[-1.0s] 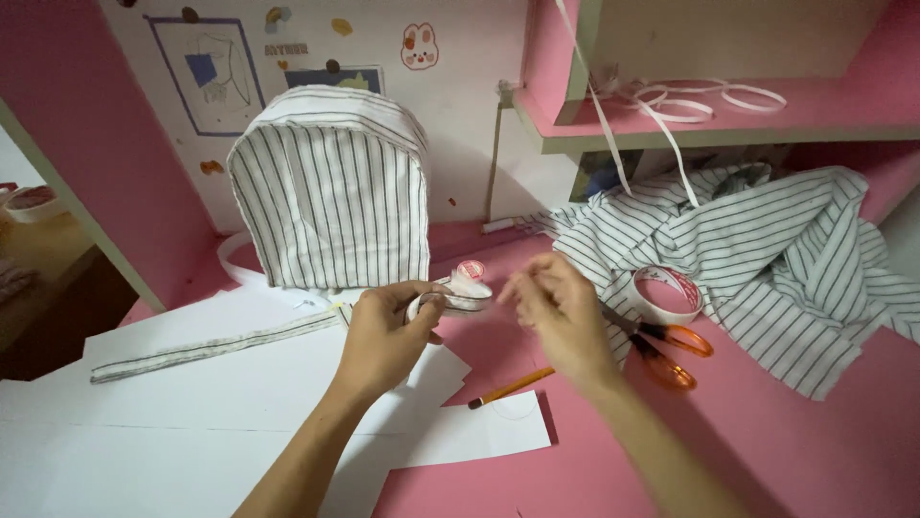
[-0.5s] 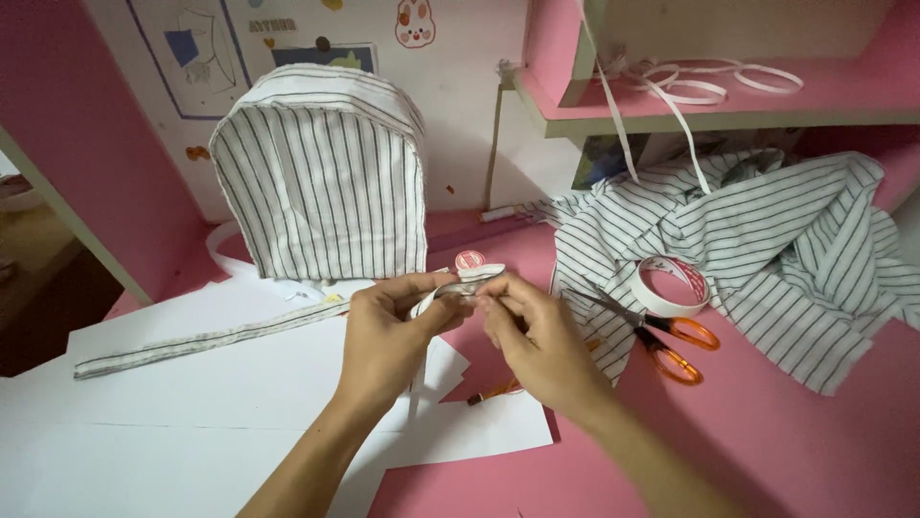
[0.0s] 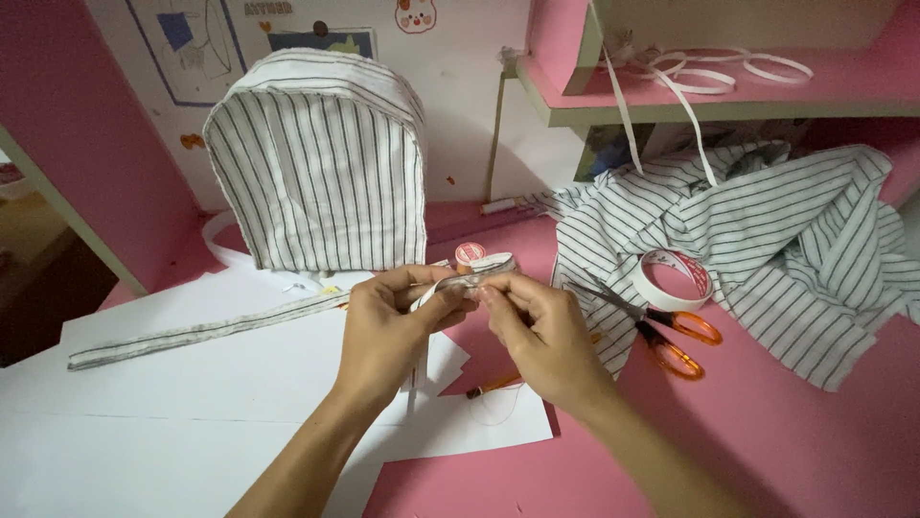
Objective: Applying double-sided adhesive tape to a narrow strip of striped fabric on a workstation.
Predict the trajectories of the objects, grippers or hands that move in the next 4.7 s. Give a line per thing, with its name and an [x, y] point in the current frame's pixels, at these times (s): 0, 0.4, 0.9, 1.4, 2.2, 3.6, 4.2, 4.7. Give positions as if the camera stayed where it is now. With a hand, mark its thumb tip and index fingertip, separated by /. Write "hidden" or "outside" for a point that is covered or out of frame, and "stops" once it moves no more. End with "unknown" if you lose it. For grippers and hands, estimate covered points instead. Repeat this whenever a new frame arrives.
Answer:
narrow striped fabric strip: [448, 283] [452, 296] [465, 282] [463, 281] [433, 325] [124, 312] [134, 300] [475, 280]
sewing needle with thread: [480, 286] [481, 289] [482, 282] [476, 281] [619, 219] [766, 224] [824, 227] [499, 293]
left hand: [470, 287]/[463, 280] [472, 298]/[475, 286] [446, 293]/[461, 284] [442, 277]/[460, 286] [448, 327]/[451, 319] [47, 272]/[34, 269] [56, 244]/[45, 236] [464, 292]/[475, 280]
right hand: [487, 291]/[466, 306] [491, 290]/[473, 304] [487, 289]/[473, 304] [527, 265]/[532, 254] [635, 215]/[624, 225] [773, 227]/[761, 227] [823, 229]/[810, 216] [484, 297]/[481, 282]

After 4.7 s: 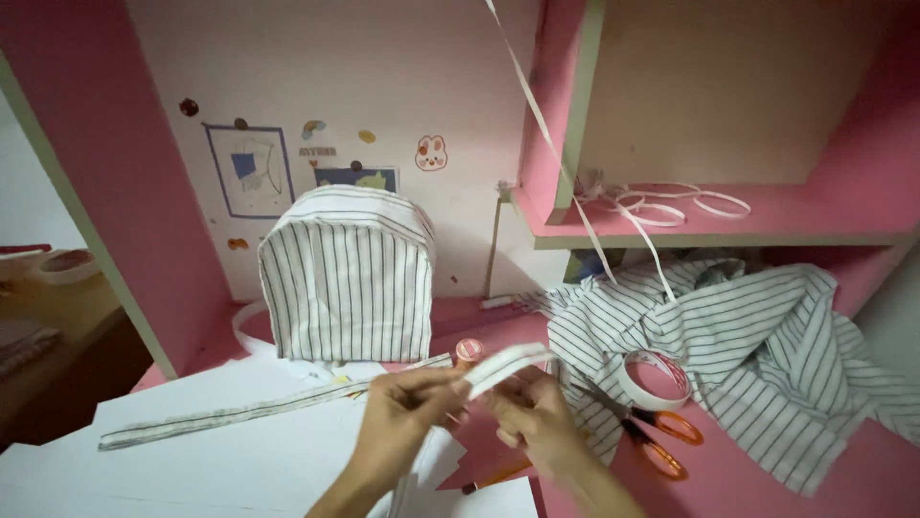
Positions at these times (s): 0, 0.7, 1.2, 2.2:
narrow striped fabric strip: [471, 380] [454, 404] [450, 386] [444, 379]
sewing needle with thread: [493, 393] [471, 396] [506, 396] [468, 391]
left hand: [462, 392]/[471, 381] [460, 383]/[454, 396] [452, 381]/[467, 390] [448, 385]/[449, 370]
right hand: [479, 396]/[477, 382] [476, 405]/[470, 406] [502, 390]/[485, 396] [473, 398]/[456, 389]

